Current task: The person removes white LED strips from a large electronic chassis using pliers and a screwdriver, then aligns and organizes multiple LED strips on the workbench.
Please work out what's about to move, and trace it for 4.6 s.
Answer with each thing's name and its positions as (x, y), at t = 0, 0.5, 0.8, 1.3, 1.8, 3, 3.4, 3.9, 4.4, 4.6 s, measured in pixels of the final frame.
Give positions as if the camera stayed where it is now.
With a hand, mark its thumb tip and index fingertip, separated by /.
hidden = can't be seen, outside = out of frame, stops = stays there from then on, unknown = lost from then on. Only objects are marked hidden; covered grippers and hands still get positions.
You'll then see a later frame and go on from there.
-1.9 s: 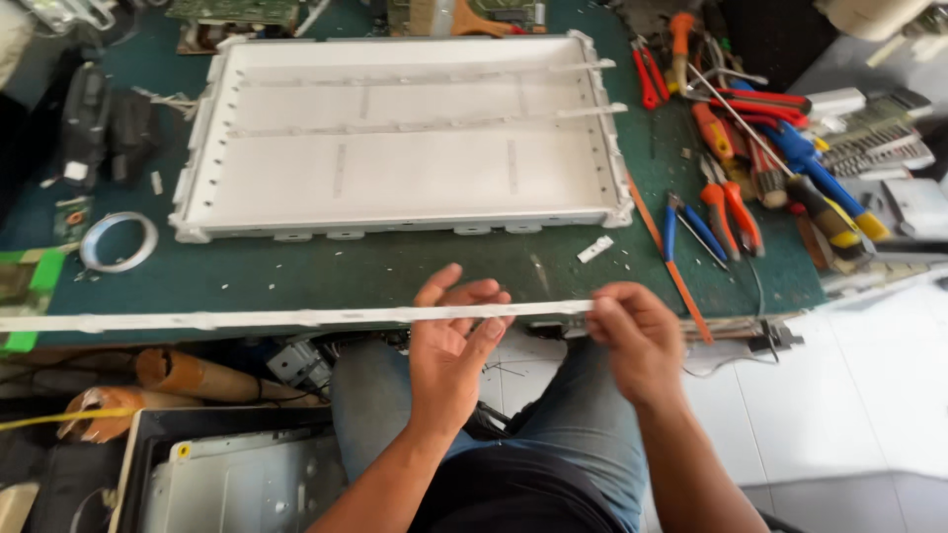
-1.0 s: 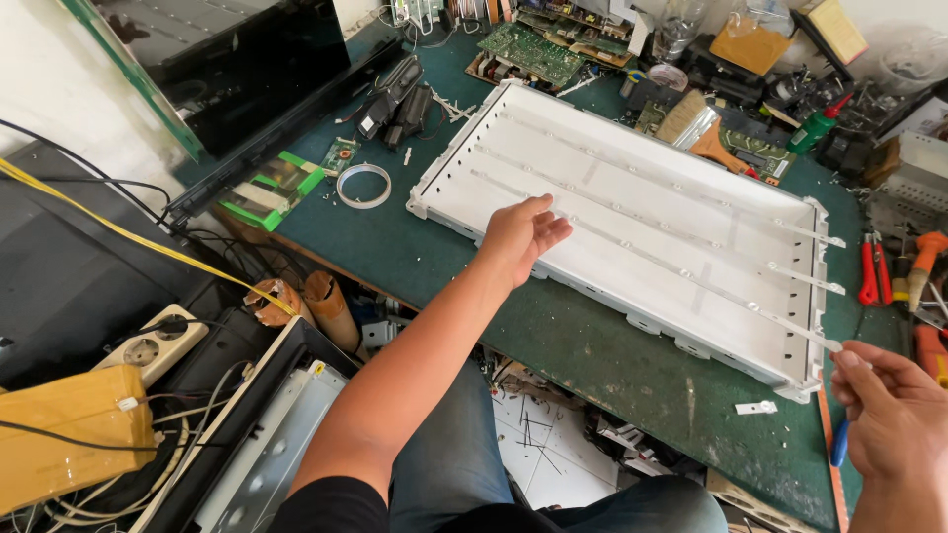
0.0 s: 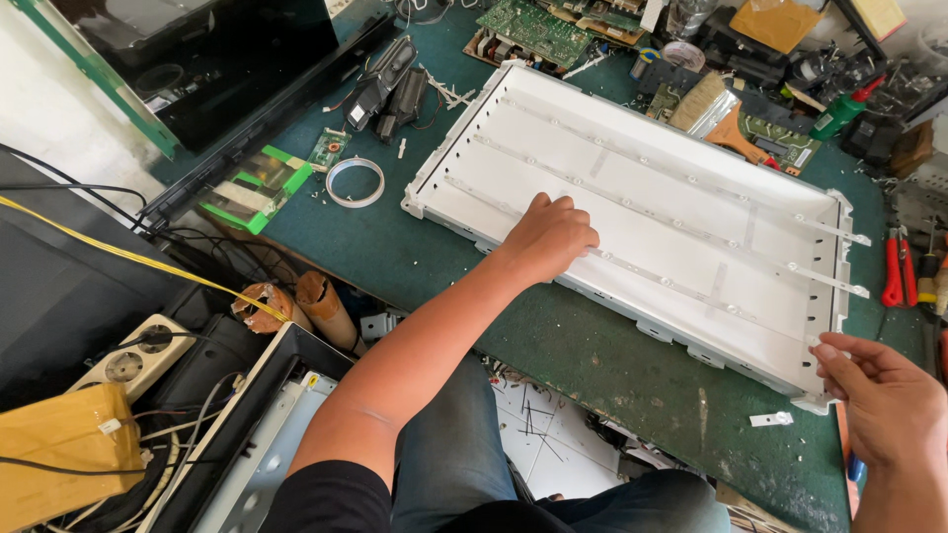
left hand: (581, 254)/(579, 264) (589, 262)/(592, 269) (576, 261)/(583, 258) (575, 257)/(576, 253) (581, 259)/(582, 255) (429, 199)/(440, 201) (429, 197)/(445, 194) (439, 193)/(438, 176) (471, 461)/(476, 455) (471, 450)/(464, 407)
right hand: (821, 354)/(827, 347) (821, 370)/(829, 364) (797, 366)/(806, 355) (835, 375)/(840, 364) (823, 372)/(822, 367) (813, 364)/(797, 362) (813, 374)/(799, 365) (909, 395)/(918, 372) outside outside

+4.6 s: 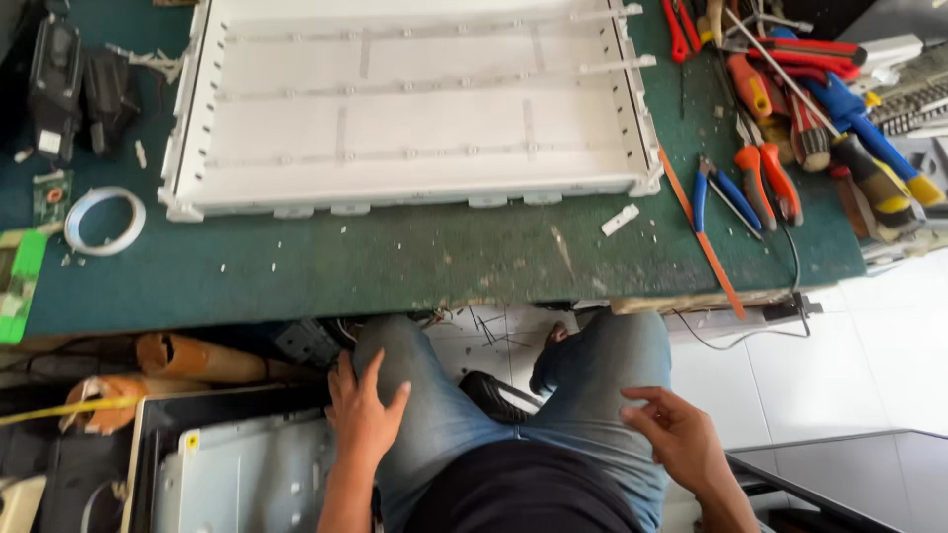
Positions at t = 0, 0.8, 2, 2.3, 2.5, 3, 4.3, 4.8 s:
right hand: (627, 420)/(623, 408) (596, 470)/(607, 443) (599, 167)/(598, 140) (599, 173)/(596, 144) (596, 174)/(597, 145) (610, 75)/(606, 42) (616, 78)/(612, 64) (630, 93)/(632, 80)

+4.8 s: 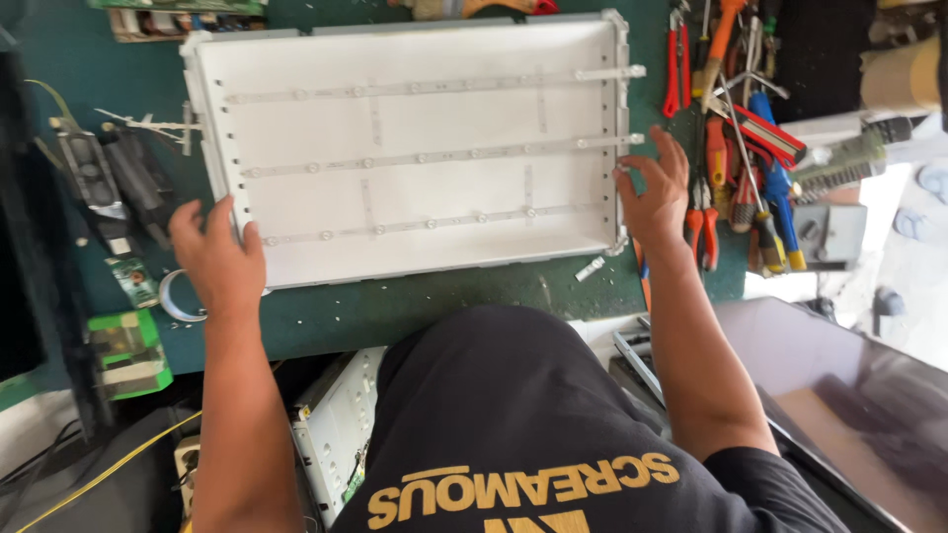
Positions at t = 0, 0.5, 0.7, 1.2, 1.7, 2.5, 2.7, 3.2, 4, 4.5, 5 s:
left hand: (254, 234)/(232, 205) (291, 283)/(274, 268) (281, 287)/(261, 267) (292, 276)/(268, 249) (288, 277)/(271, 243) (289, 284)/(273, 249) (288, 283)/(272, 249) (287, 285)/(268, 254) (293, 282)/(285, 257) (287, 284)/(267, 268) (347, 260)/(344, 243)
right hand: (618, 174)/(622, 164) (596, 221)/(595, 215) (584, 211)/(585, 209) (593, 217)/(596, 213) (594, 217)/(596, 214) (630, 227)/(635, 218) (619, 232)/(618, 223) (599, 233)/(593, 221) (609, 240)/(602, 225) (656, 220)/(655, 207) (579, 161)/(573, 130)

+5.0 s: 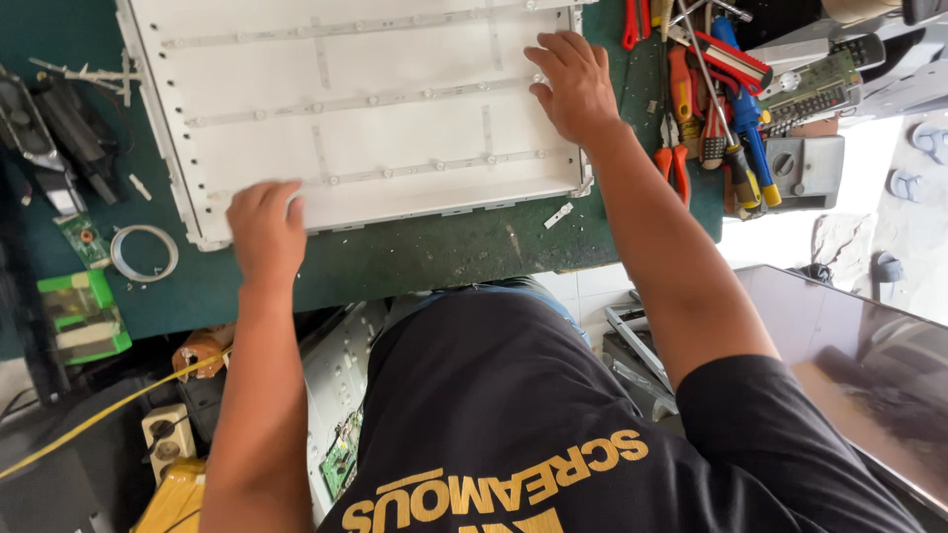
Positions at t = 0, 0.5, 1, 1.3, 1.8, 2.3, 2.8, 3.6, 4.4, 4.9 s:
shorter white LED strip: (388, 172) (387, 168) (342, 139) (343, 197) (385, 285) (385, 283) (373, 282) (390, 276) (415, 272) (417, 274)
longer white LED strip: (388, 99) (416, 62) (468, 288) (442, 269) (397, 271) (398, 279) (386, 281) (416, 269) (438, 267) (441, 272)
left hand: (303, 204)/(299, 187) (312, 181)/(316, 181) (241, 170)/(253, 163) (273, 217)/(273, 203) (336, 311)/(338, 302) (320, 309)/(307, 291) (242, 325)/(224, 310) (246, 320)/(242, 312) (243, 320)/(247, 311) (256, 316)/(254, 309)
right hand: (537, 93)/(526, 57) (594, 125)/(586, 110) (617, 285)/(621, 277) (530, 263)/(533, 251) (563, 259)/(560, 242) (463, 282)/(454, 275) (455, 279)/(445, 272) (465, 267)/(457, 256) (555, 246)/(555, 238) (569, 251)/(568, 248)

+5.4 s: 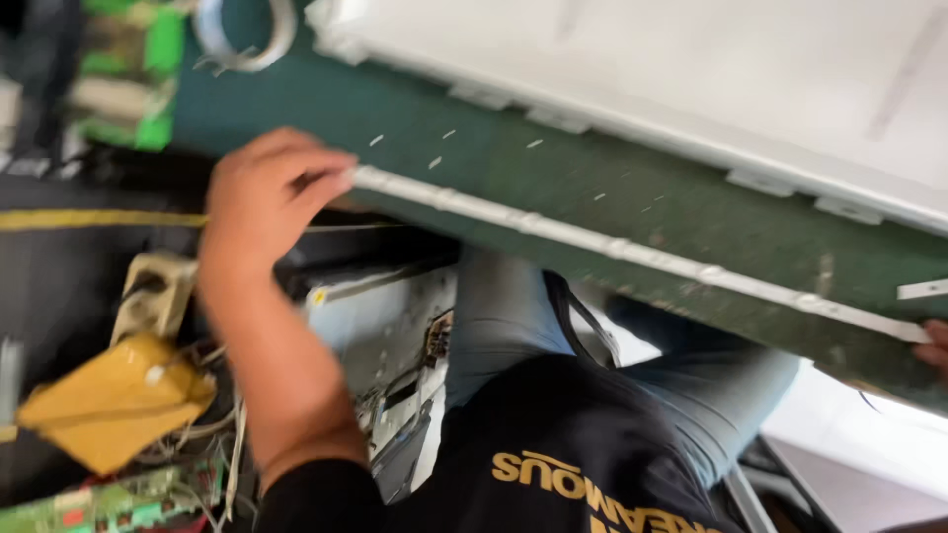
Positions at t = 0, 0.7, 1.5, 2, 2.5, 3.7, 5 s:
shorter white LED strip: (619, 247) (628, 190) (625, 222) (663, 264) (698, 269) (624, 267) (478, 274)
longer white LED strip: (652, 258) (661, 198) (660, 229) (681, 266) (716, 271) (744, 284) (494, 278)
left hand: (347, 192)/(347, 182) (348, 168)/(359, 163) (453, 194)/(455, 173) (868, 335)/(898, 324) (864, 322)/(898, 320) (778, 314)/(805, 295) (328, 195)/(323, 178)
right hand: (881, 327)/(884, 300) outside (932, 366)/outside outside outside outside (373, 188)/(377, 181)

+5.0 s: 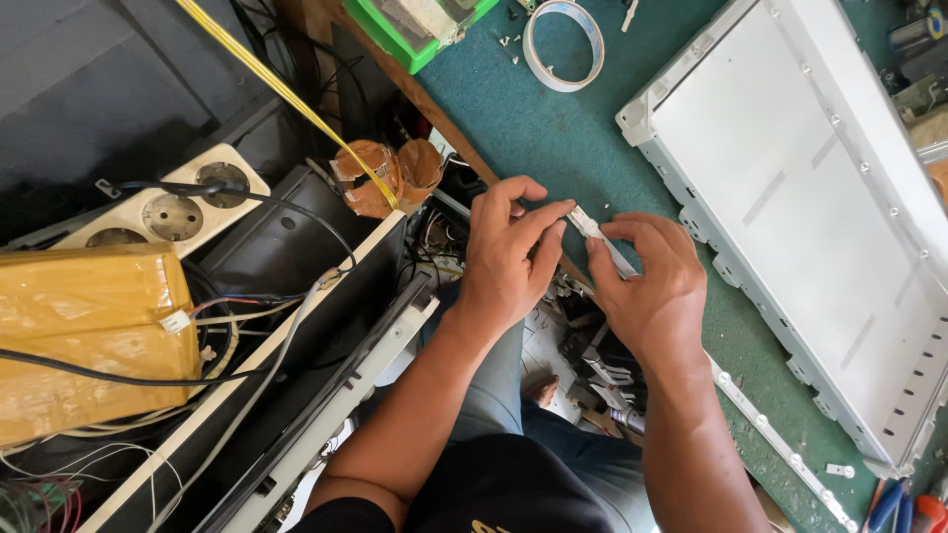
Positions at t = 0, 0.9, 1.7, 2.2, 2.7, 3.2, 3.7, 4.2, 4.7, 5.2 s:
shorter white LED strip: (714, 373) (723, 368) (760, 398) (829, 449) (849, 476) (852, 476) (869, 484) (859, 475) (894, 508) (894, 508)
longer white LED strip: (723, 382) (736, 381) (774, 413) (837, 459) (848, 481) (846, 476) (863, 485) (854, 478) (892, 512) (892, 512)
left hand: (559, 225)/(574, 209) (567, 229)/(584, 215) (593, 241)/(605, 222) (812, 430)/(814, 418) outside outside outside outside outside outside
right hand: (597, 242)/(608, 239) (600, 242)/(610, 243) (649, 278)/(674, 261) outside outside/(895, 524) (908, 531)/(896, 521) outside outside outside outside

